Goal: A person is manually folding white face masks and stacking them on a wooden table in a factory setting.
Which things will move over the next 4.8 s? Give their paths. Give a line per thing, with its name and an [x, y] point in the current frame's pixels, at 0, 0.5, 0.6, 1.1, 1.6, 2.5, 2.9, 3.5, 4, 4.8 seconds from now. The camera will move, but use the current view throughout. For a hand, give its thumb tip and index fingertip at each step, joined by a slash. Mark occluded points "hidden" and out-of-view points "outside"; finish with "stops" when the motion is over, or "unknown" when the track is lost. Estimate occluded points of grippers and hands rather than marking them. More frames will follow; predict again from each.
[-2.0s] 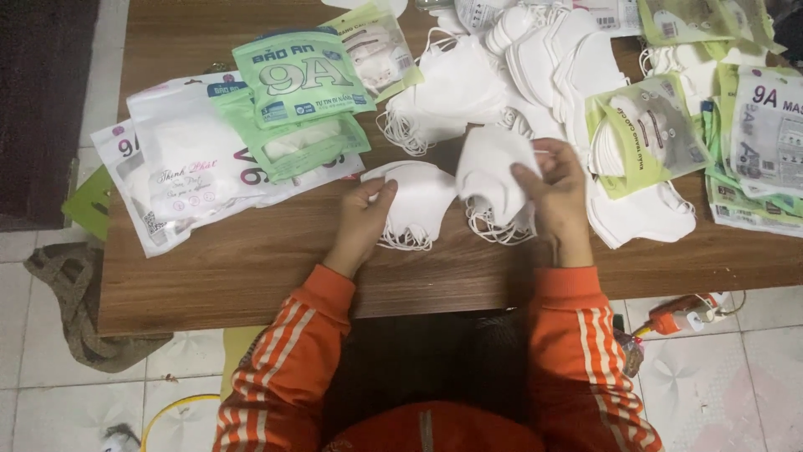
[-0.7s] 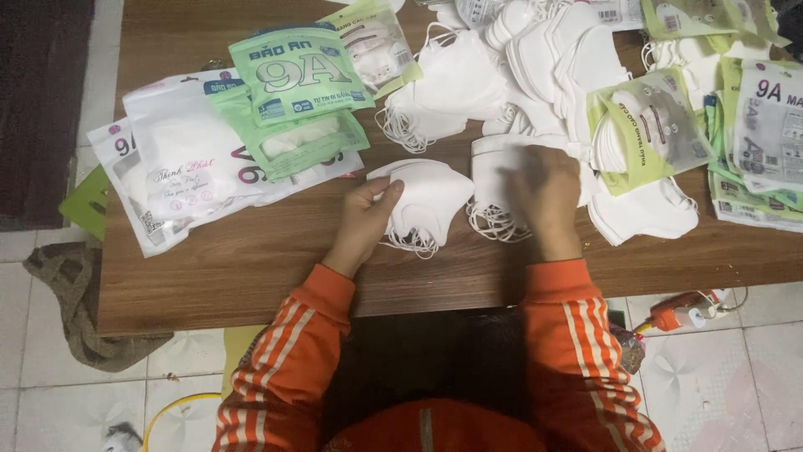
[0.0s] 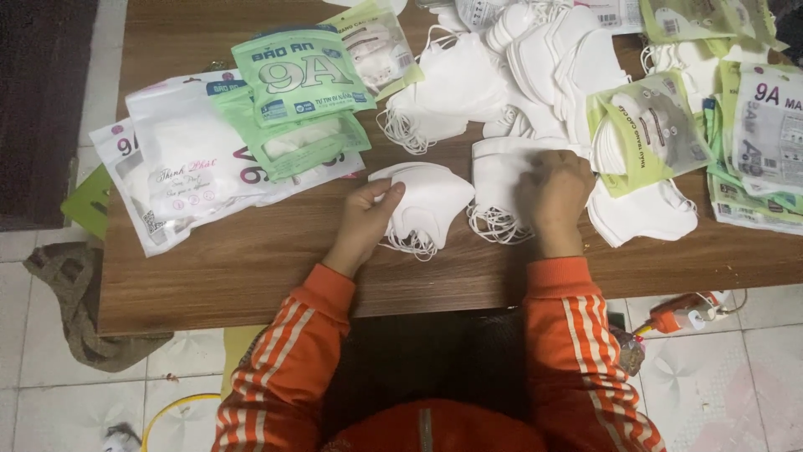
white folded face mask: [514, 172] [515, 173] [515, 173] [523, 153] [439, 208] [433, 205] [434, 206] hidden hidden hidden
white folded face mask: hidden hidden hidden hidden hidden [516, 171] [518, 172] [468, 199] [439, 217] [441, 218]
left hand: [398, 184]/[402, 181] [397, 183]/[401, 181] [397, 183]/[401, 181] [396, 182]/[400, 179] [400, 183]/[408, 181] [401, 184]/[407, 183] [401, 184]/[406, 183] [397, 184]/[403, 182] [408, 187]/[416, 186] [420, 195]/[423, 192]
right hand: [529, 179]/[538, 166] [540, 164]/[539, 163] [543, 164]/[543, 161] [563, 147]/[569, 148] [463, 178]/[468, 177] [517, 170]/[536, 144] [532, 171]/[547, 145] [491, 177]/[491, 168] [453, 190]/[455, 187] [451, 189]/[452, 186]

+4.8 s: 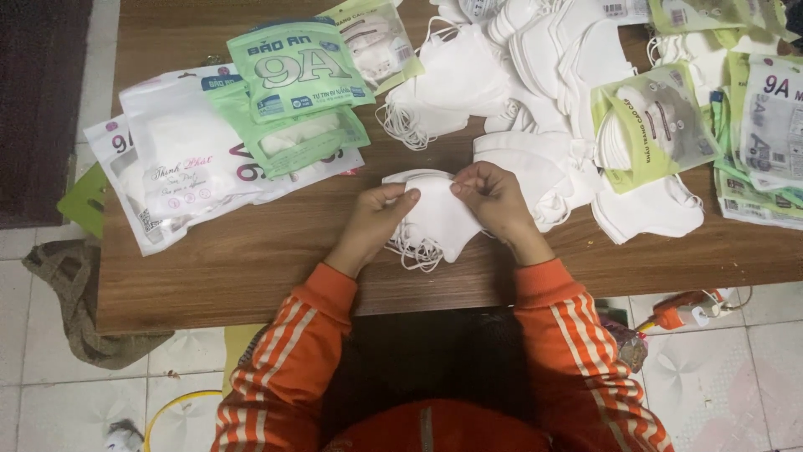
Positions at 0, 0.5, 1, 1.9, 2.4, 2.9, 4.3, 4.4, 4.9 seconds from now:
right hand: [452, 185]/[453, 182] [519, 179]/[537, 149] [529, 175]/[531, 157] [528, 179]/[524, 169] [531, 178]/[530, 160] [535, 172]/[529, 161] [517, 176]/[521, 159] [519, 175]/[523, 157] [525, 164]/[531, 150]

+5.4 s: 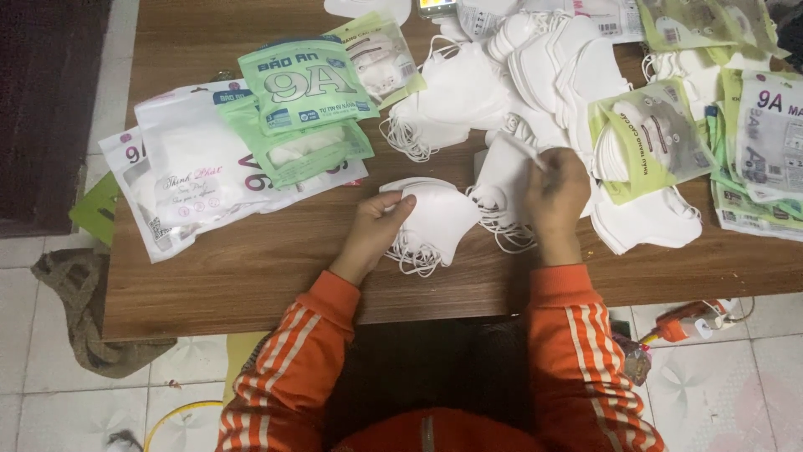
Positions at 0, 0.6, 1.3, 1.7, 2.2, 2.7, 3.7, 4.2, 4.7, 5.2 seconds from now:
stack of white face masks: [430, 218] [421, 217] [430, 220] [432, 220] [433, 218] [432, 218] [434, 221] [431, 219] [425, 215] [385, 176]
white folded face mask: [514, 167] [466, 210] [447, 225] [445, 223] [442, 219] [438, 217] hidden hidden hidden hidden
white folded face mask: hidden hidden [519, 176] [519, 176] [516, 182] [504, 167] [440, 218] [435, 216] [429, 214] [389, 173]
left hand: [415, 197]/[418, 197] [408, 193]/[412, 189] [414, 196]/[421, 196] [412, 197]/[416, 195] [415, 197]/[418, 193] [421, 191]/[421, 185] [406, 191]/[418, 191] [416, 201]/[409, 175] [418, 211]/[425, 194] [365, 176]/[362, 157]
right hand: [535, 162]/[541, 162] [474, 191]/[481, 177] [452, 207]/[457, 198] [473, 192]/[476, 179] [528, 188]/[539, 168] [534, 161]/[538, 153] [454, 199]/[455, 196] [441, 201]/[458, 179] [458, 182]/[456, 191] [409, 238]/[420, 221]

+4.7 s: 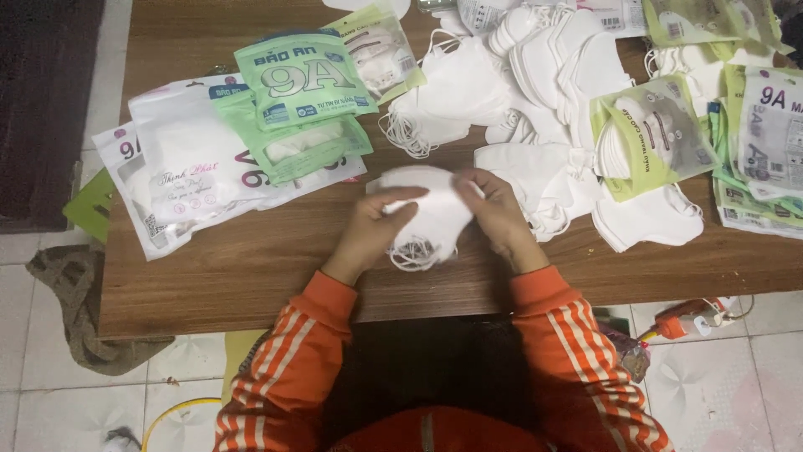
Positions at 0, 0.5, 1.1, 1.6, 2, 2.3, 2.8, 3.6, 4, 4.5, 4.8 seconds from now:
stack of white face masks: [424, 211] [384, 171] [397, 182] [397, 185] [395, 185] [398, 189] [402, 190] [416, 204] [394, 192] stops
white folded face mask: [428, 210] [387, 168] [402, 180] [403, 183] [400, 182] [403, 186] [406, 187] hidden hidden hidden hidden
white folded face mask: hidden hidden hidden [445, 189] [457, 191] [490, 179] [493, 165] [430, 213] [407, 199] stops
left hand: [417, 207]/[424, 189] [363, 171]/[360, 152] [378, 175]/[378, 164] [380, 174]/[378, 166] [379, 174]/[377, 165] [384, 177]/[383, 171] [391, 180]/[393, 172] [404, 189]/[407, 185] [379, 176]/[380, 176] [381, 178]/[381, 180] [373, 177]/[375, 177]
right hand: [457, 178]/[455, 187] [408, 234]/[419, 217] [438, 201]/[457, 161] [437, 204]/[447, 178] [459, 201]/[469, 169] [503, 182]/[520, 152] [527, 150]/[527, 142] [446, 183]/[447, 179] [462, 195]/[476, 160] [469, 193]/[479, 163] [471, 183]/[474, 168]

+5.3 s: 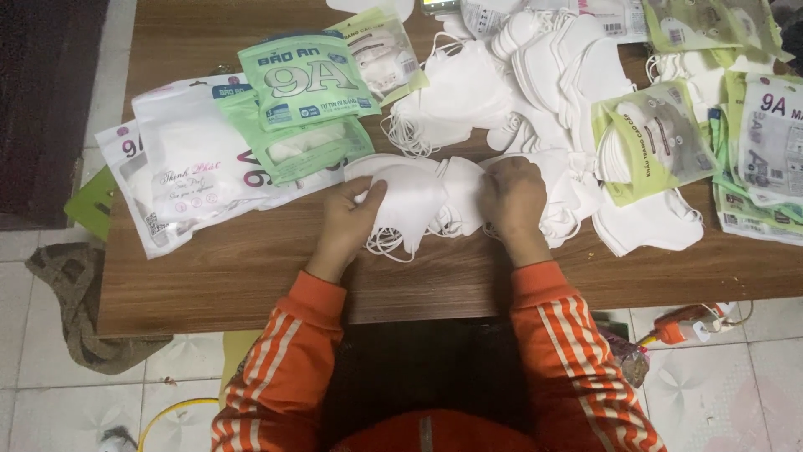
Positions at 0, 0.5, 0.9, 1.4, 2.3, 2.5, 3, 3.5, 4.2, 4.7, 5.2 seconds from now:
stack of white face masks: [399, 197] [400, 198] [399, 199] [423, 214] [387, 182] [391, 184] [391, 187] [423, 216] [426, 220] [404, 199] [404, 197]
white folded face mask: [469, 193] [486, 179] [496, 191] [438, 223] [395, 183] [400, 185] [400, 189] hidden hidden hidden hidden
white folded face mask: hidden hidden hidden hidden [460, 195] [464, 194] [502, 170] [440, 224] [440, 229] [415, 203] [416, 201]
left hand: [378, 180]/[379, 180] [376, 179]/[375, 182] [384, 181]/[386, 180] [405, 194]/[413, 196] [357, 165]/[362, 161] [352, 168]/[360, 168] [364, 169]/[363, 170] [407, 195]/[411, 193] [417, 201]/[424, 201] [384, 183]/[376, 182] [375, 177]/[369, 177]
right hand: [490, 178]/[491, 174] [514, 160]/[521, 158] [505, 166]/[513, 163] [447, 193]/[454, 188] [468, 199]/[486, 163] [473, 198]/[492, 165] [536, 157]/[539, 152] [451, 196]/[453, 190] [445, 202]/[448, 196] [473, 186]/[481, 166] [474, 194]/[482, 178]

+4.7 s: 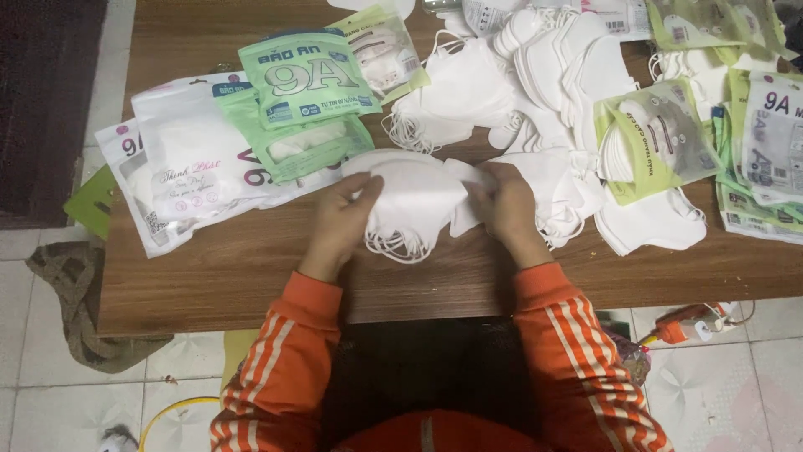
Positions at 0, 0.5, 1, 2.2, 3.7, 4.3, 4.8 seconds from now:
stack of white face masks: [404, 197] [405, 195] [394, 190] [407, 202] [425, 211] [429, 214] [447, 207]
white folded face mask: [468, 195] [468, 206] [494, 173] [421, 202] hidden hidden hidden
left hand: [384, 181]/[376, 180] [375, 175]/[369, 175] [372, 174]/[369, 173] [399, 190]/[393, 188] [402, 188]/[407, 187] [414, 197]/[415, 194] [435, 185]/[428, 181]
right hand: [473, 183]/[481, 164] [474, 192]/[482, 176] [524, 159]/[529, 155] [459, 176]/[459, 177] [449, 199]/[451, 193] [443, 200]/[447, 196] [536, 158]/[545, 152]

